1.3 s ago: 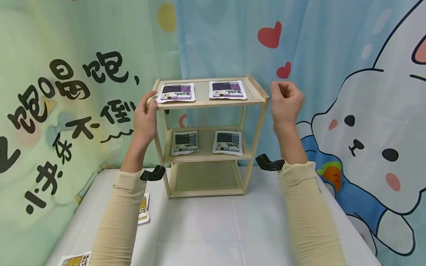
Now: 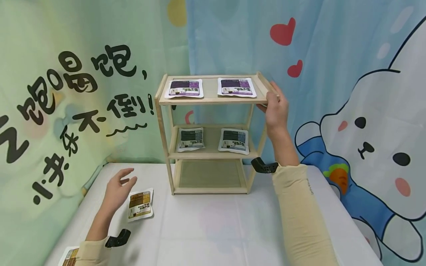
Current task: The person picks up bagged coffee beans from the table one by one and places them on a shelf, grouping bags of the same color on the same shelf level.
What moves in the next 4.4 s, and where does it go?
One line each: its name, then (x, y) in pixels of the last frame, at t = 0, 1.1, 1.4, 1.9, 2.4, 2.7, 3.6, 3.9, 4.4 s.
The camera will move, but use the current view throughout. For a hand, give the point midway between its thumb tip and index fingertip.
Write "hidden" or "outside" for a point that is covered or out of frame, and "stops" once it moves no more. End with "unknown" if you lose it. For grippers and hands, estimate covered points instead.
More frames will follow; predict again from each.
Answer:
yellow and white coffee bag: (140, 205) (147, 207) (155, 209) (183, 200) (197, 181) (197, 174) stops
left hand: (155, 169) (166, 194) (176, 196) (202, 187) (214, 171) (213, 165) (210, 166) (210, 165) (212, 168)

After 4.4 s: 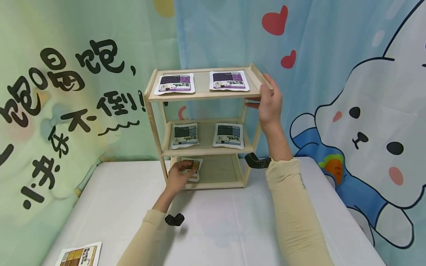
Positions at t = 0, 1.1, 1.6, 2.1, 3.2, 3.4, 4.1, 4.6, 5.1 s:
yellow and white coffee bag: (79, 257) (79, 257) hidden hidden (138, 208) (146, 206) (166, 202) (181, 197) (195, 192)
left hand: (208, 164) (129, 206) unknown

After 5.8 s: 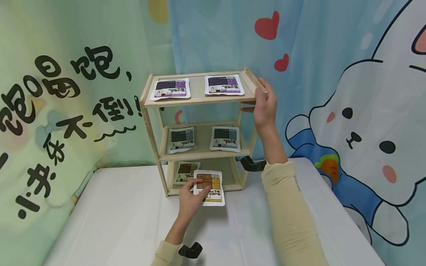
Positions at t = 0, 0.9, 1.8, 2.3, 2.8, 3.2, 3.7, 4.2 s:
yellow and white coffee bag: (209, 188) (220, 176) stops
left hand: (222, 180) (232, 170) (234, 168) (234, 169) (231, 171) (230, 169) (227, 176) unknown

